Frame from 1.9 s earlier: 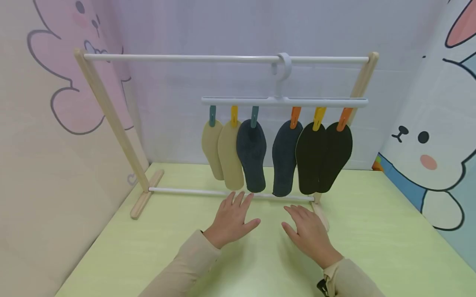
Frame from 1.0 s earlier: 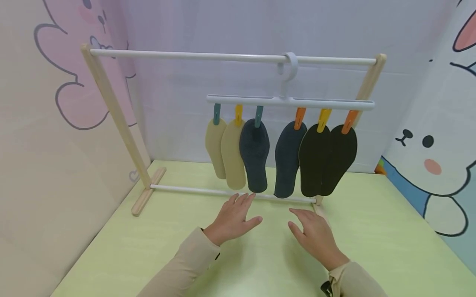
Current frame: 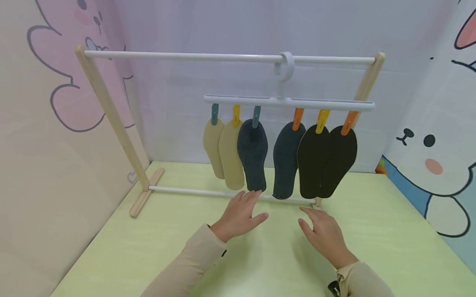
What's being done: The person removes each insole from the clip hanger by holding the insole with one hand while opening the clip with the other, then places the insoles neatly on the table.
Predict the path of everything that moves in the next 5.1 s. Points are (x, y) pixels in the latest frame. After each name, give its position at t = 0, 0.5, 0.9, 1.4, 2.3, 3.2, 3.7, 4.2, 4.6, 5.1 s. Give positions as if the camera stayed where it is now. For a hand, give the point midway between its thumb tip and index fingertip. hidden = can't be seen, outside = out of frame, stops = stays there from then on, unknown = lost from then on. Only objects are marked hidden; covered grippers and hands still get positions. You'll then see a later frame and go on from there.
black insole: (339, 160) (339, 160) (339, 160) (339, 160) (339, 160) (339, 164) (335, 169) (331, 180) (322, 187) (320, 193)
left hand: (262, 203) (266, 201) (268, 200) (267, 197) (279, 188) (284, 186) (286, 185) (287, 184) (294, 183) (302, 171)
right hand: (299, 214) (305, 212) (311, 210) (320, 206) (331, 211) (333, 197) (325, 200) (319, 213) (313, 221) (310, 225)

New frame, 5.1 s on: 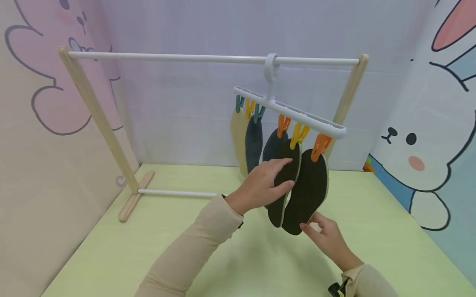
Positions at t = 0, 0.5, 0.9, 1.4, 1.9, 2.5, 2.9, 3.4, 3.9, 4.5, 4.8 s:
black insole: (307, 191) (306, 194) (303, 197) (302, 199) (296, 200) (293, 201) (291, 201) (289, 203) (287, 205) (289, 195) (291, 195)
left hand: (290, 171) (292, 164) (290, 164) (289, 162) (297, 158) (305, 159) (303, 160) (305, 155) (305, 148) (309, 146) (309, 145)
right hand: (299, 224) (297, 226) (294, 232) (292, 233) (288, 234) (283, 234) (280, 235) (280, 236) (279, 238) (286, 221) (289, 213)

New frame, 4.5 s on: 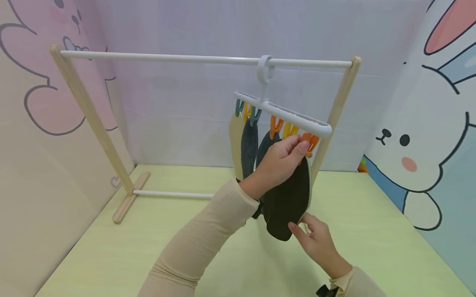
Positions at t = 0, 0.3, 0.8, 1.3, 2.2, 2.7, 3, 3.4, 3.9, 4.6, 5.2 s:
black insole: (289, 196) (290, 196) (288, 198) (287, 199) (288, 200) (290, 200) (290, 201) (293, 202) stops
right hand: (285, 221) (287, 213) (287, 216) (285, 214) (285, 217) (287, 218) (288, 218) (290, 219) (291, 218) (294, 220) (295, 221)

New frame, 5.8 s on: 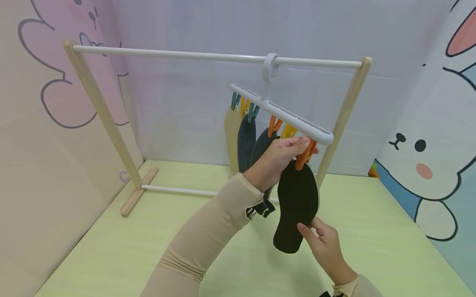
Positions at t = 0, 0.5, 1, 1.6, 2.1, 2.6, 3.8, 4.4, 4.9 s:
white clip hanger with colored pegs: (270, 107) (271, 107) (269, 107) (269, 107) (265, 107) (259, 107) (254, 106) stops
left hand: (312, 145) (313, 142) (314, 141) (313, 141) (307, 140) (303, 138) stops
right hand: (296, 222) (299, 223) (299, 226) (300, 227) (300, 229) (297, 228) (300, 232) stops

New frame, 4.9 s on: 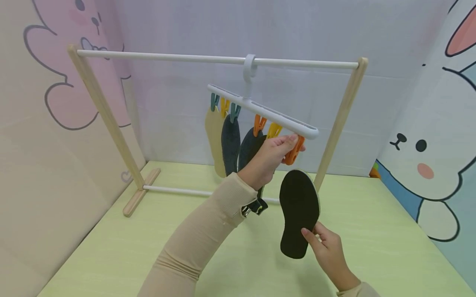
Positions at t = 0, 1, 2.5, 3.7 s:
black insole: (299, 213) (303, 215) (309, 221) (322, 230)
right hand: (302, 231) (307, 234) (312, 237) (326, 245)

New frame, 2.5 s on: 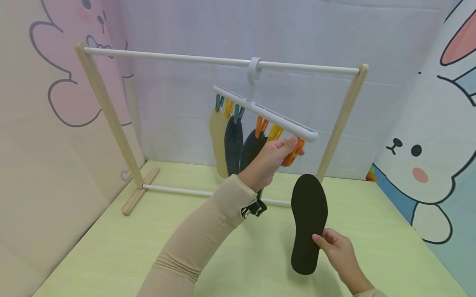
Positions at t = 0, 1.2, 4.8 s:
black insole: (309, 222) (320, 231) (338, 255)
right hand: (311, 237) (325, 245) (346, 267)

